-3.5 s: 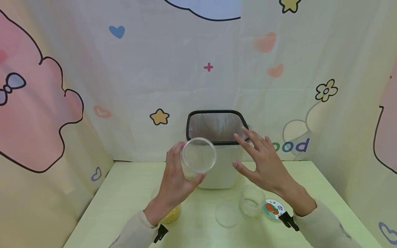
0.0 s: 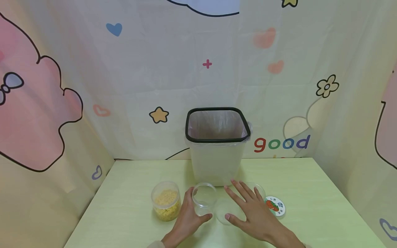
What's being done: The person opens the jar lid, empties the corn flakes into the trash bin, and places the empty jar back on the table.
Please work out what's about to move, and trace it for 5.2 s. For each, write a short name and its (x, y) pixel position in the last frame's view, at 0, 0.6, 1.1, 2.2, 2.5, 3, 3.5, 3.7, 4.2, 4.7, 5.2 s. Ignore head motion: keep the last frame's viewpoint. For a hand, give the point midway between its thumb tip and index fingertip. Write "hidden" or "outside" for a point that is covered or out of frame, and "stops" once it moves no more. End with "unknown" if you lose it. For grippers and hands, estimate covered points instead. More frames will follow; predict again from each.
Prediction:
left hand: (203, 195) (204, 196) (203, 195) (207, 188) (208, 188) (201, 187) (188, 187) (182, 186) (171, 185) (165, 189) (167, 193)

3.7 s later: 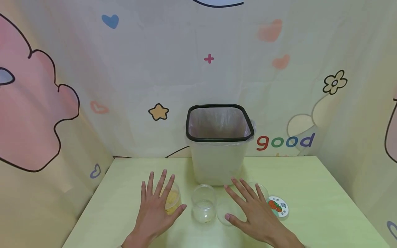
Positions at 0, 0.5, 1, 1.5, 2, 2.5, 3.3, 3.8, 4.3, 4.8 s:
clear jar of corn flakes: (171, 200) (171, 200) (171, 200) (171, 200) (166, 203) (166, 203) (172, 199) (174, 198) (182, 200) (194, 198)
clear screw lid of the corn flake jar: (169, 192) (169, 192) (169, 192) (169, 192) (165, 194) (165, 194) (172, 185) (177, 181) (187, 178) (199, 177)
left hand: (182, 187) (171, 185) (164, 189) (167, 193) (169, 194) (170, 193) (175, 184) (180, 181) (189, 178) (199, 176)
right hand: (225, 196) (225, 196) (223, 196) (222, 196) (222, 195) (222, 193) (221, 187) (219, 182) (216, 179) (213, 176)

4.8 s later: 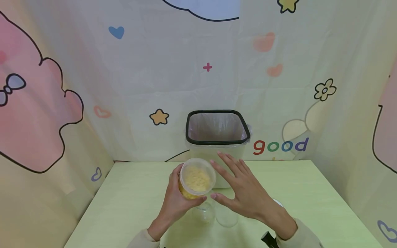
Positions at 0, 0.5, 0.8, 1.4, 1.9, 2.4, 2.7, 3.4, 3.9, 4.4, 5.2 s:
clear jar of corn flakes: (196, 180) (203, 179) (205, 179) (209, 181) (210, 181) (211, 180) stops
clear screw lid of the corn flake jar: (198, 176) (208, 176) (212, 176) (217, 177) (221, 178) (222, 178) (224, 179) (226, 180) stops
left hand: (198, 176) (206, 176) (210, 175) (215, 177) (216, 177) stops
right hand: (212, 175) (206, 175) (206, 174) (210, 168) (213, 168) (215, 171) (216, 172) (216, 175) (216, 178) (216, 180) (219, 184)

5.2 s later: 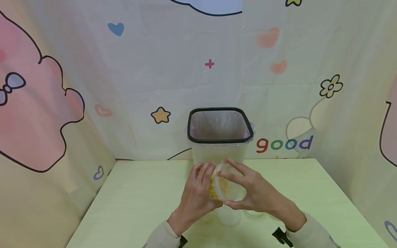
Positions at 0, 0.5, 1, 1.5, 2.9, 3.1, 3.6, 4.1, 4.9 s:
right hand: (222, 184) (222, 186) (225, 189) (224, 191) (221, 166) (220, 168) (218, 172) (219, 176) (221, 184)

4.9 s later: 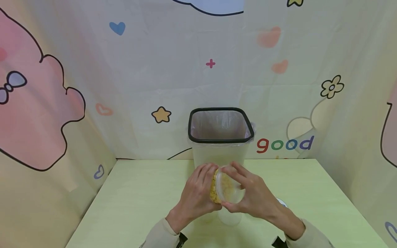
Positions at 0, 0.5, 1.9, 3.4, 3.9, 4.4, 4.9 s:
clear screw lid of the corn flake jar: (230, 185) (230, 186) (226, 187) (223, 175) (222, 176) (222, 180) (224, 182)
left hand: (220, 181) (220, 182) (219, 184) (221, 173) (221, 174) (218, 176) (218, 178)
right hand: (221, 183) (222, 186) (223, 194) (216, 165) (214, 166) (213, 173) (215, 181)

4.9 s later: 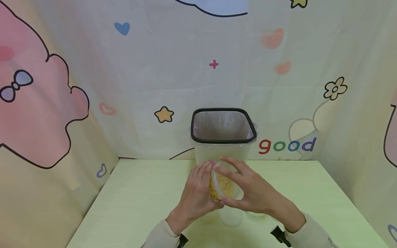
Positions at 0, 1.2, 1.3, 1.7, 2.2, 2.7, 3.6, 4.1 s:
right hand: (218, 181) (221, 169) (220, 170) (219, 175) (222, 185) (221, 185) (220, 170) (217, 179)

